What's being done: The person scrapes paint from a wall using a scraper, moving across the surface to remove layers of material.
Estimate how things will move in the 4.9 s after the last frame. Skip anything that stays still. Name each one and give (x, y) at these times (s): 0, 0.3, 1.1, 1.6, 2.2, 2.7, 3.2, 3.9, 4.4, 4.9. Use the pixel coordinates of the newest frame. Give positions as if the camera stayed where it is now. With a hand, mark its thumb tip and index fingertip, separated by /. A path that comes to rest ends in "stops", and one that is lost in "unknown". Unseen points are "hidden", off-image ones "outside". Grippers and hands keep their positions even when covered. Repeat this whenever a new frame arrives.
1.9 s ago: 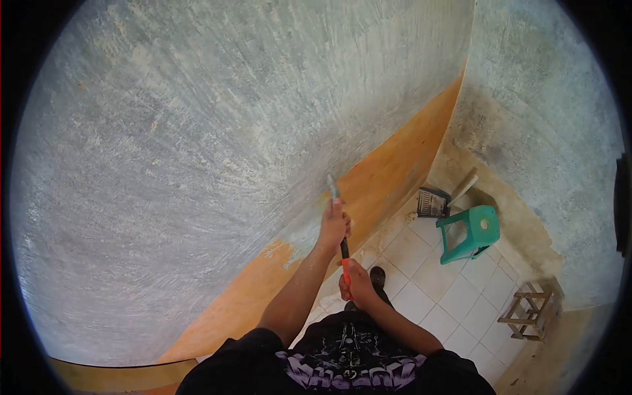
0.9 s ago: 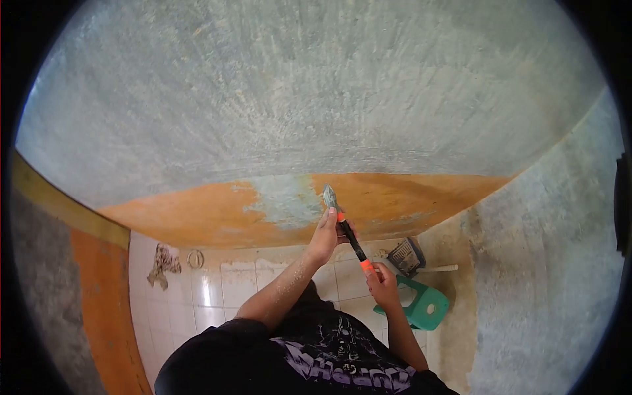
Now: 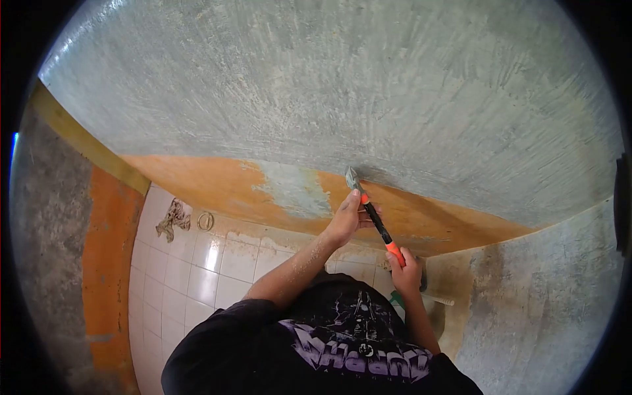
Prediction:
paint scraper with black and orange handle: (375, 218) (383, 219) (416, 223) (417, 219) (417, 221) (401, 218) (379, 210) (315, 198) (297, 198) (291, 193)
left hand: (355, 190)/(370, 198) (358, 188)/(375, 193) (397, 199)/(407, 204) (400, 197)/(407, 202) (399, 198)/(406, 203) (381, 194)/(393, 196) (356, 186)/(368, 188) (287, 173)/(306, 178) (271, 172)/(289, 179) (265, 169)/(285, 175)
right hand: (390, 255)/(397, 251) (408, 249)/(400, 247) (433, 254)/(432, 250) (437, 249)/(435, 246) (434, 250)/(433, 243) (419, 246)/(419, 239) (402, 237)/(401, 231) (343, 228)/(344, 226) (322, 226)/(326, 226) (316, 220)/(319, 224)

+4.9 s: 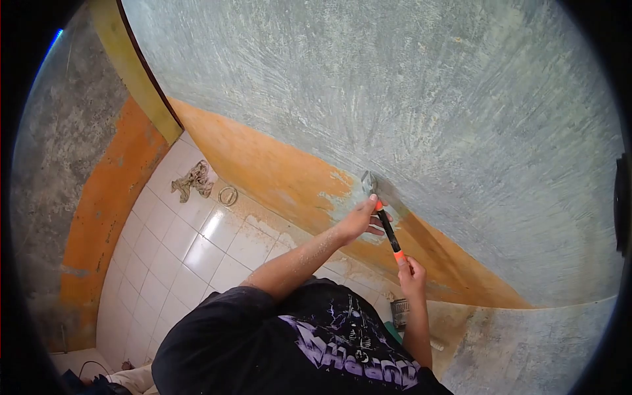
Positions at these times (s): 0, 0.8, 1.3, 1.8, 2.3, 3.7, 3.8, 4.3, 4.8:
paint scraper with black and orange handle: (386, 225) (364, 213) (346, 204) (351, 210) (352, 211) (286, 171) (277, 165) (269, 165) (264, 164)
left hand: (373, 194)/(385, 205) (348, 181)/(366, 192) (327, 172)/(349, 182) (337, 176)/(354, 186) (331, 175)/(350, 184) (273, 141)/(288, 154) (264, 136)/(279, 148) (257, 135)/(270, 150) (257, 135)/(269, 150)
right hand: (399, 258)/(396, 260) (381, 248)/(381, 249) (361, 240)/(365, 240) (364, 249)/(363, 246) (371, 241)/(364, 242) (298, 201)/(304, 202) (289, 196)/(296, 199) (277, 196)/(284, 200) (271, 194)/(278, 197)

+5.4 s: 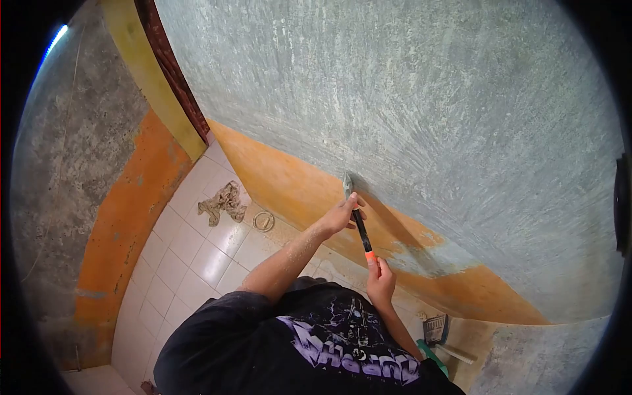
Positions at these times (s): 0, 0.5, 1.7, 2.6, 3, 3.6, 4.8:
paint scraper with black and orange handle: (360, 226) (361, 225) (354, 237) (328, 208) (305, 193) (297, 188) (277, 181)
left hand: (353, 193)/(362, 206) (353, 194)/(362, 206) (340, 206)/(352, 212) (320, 180)/(330, 186) (298, 166)/(309, 172) (285, 161)/(302, 169) (268, 158)/(275, 163)
right hand: (371, 260)/(373, 260) (373, 258)/(371, 260) (370, 267)/(363, 268) (339, 240)/(337, 245) (317, 225)/(316, 231) (309, 217)/(306, 222) (287, 209)/(287, 216)

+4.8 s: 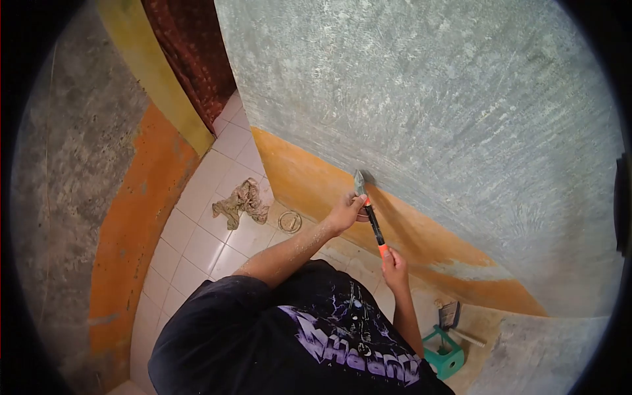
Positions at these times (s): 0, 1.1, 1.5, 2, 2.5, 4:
paint scraper with black and orange handle: (373, 221) (359, 218) (349, 209) (358, 219) (363, 221) (343, 208)
left hand: (364, 196)/(368, 199) (354, 192)/(360, 198) (343, 185)/(350, 192) (353, 193)/(359, 200) (359, 196)/(363, 203) (337, 182)/(343, 189)
right hand: (386, 253)/(382, 256) (367, 251)/(364, 249) (361, 245)/(358, 244) (365, 252)/(362, 250) (367, 256)/(363, 254) (353, 243)/(351, 243)

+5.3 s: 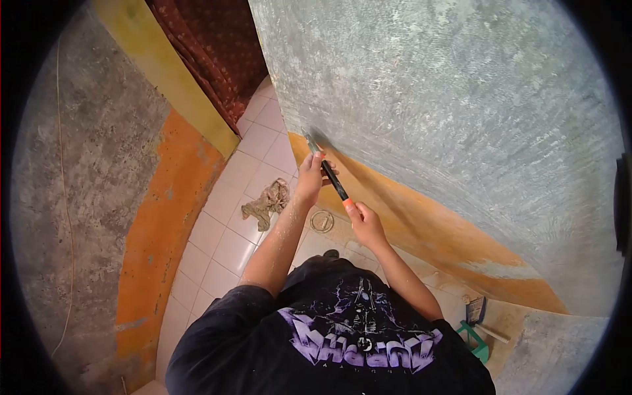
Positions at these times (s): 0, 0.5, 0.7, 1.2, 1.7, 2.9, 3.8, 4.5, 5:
paint scraper with black and orange handle: (331, 176) (401, 254) (426, 287) (468, 324) (522, 323) (545, 323) (550, 315) stops
left hand: (319, 153)/(325, 156) (400, 234)/(401, 236) (433, 273)/(430, 275) (479, 314)/(474, 316) (535, 307)/(533, 315) (554, 307)/(553, 315) (556, 303)/(556, 307) stops
right hand: (349, 207)/(352, 216) (407, 284)/(403, 290) (422, 316)/(418, 317) (455, 351)/(452, 347) (505, 345)/(503, 339) (536, 338)/(531, 339) (545, 326)/(541, 328) stops

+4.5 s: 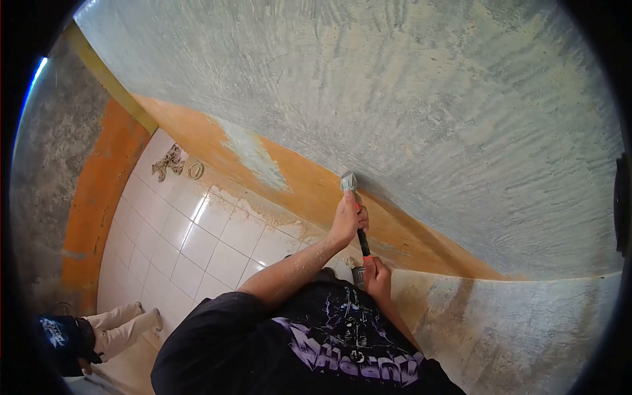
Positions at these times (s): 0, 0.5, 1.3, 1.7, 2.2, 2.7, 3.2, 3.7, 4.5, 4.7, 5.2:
paint scraper with black and orange handle: (359, 229) (357, 230) (341, 224) (321, 210) (318, 211) (310, 203) (300, 197) (319, 210) (355, 231) stops
left hand: (347, 189)/(360, 205) (344, 187)/(356, 207) (330, 181)/(341, 202) (304, 166)/(322, 184) (304, 166)/(322, 186) (296, 162)/(313, 183) (283, 155)/(305, 174) (304, 165)/(321, 189) (350, 189)/(362, 210) (354, 191)/(367, 210) (346, 188)/(362, 207)
right hand: (369, 259)/(366, 267) (365, 262)/(362, 264) (345, 258)/(344, 261) (335, 248)/(333, 253) (325, 248)/(323, 253) (320, 241)/(320, 247) (310, 234)/(313, 243) (327, 248)/(326, 257) (360, 272)/(355, 273) (368, 272)/(364, 272) (366, 270)/(362, 271)

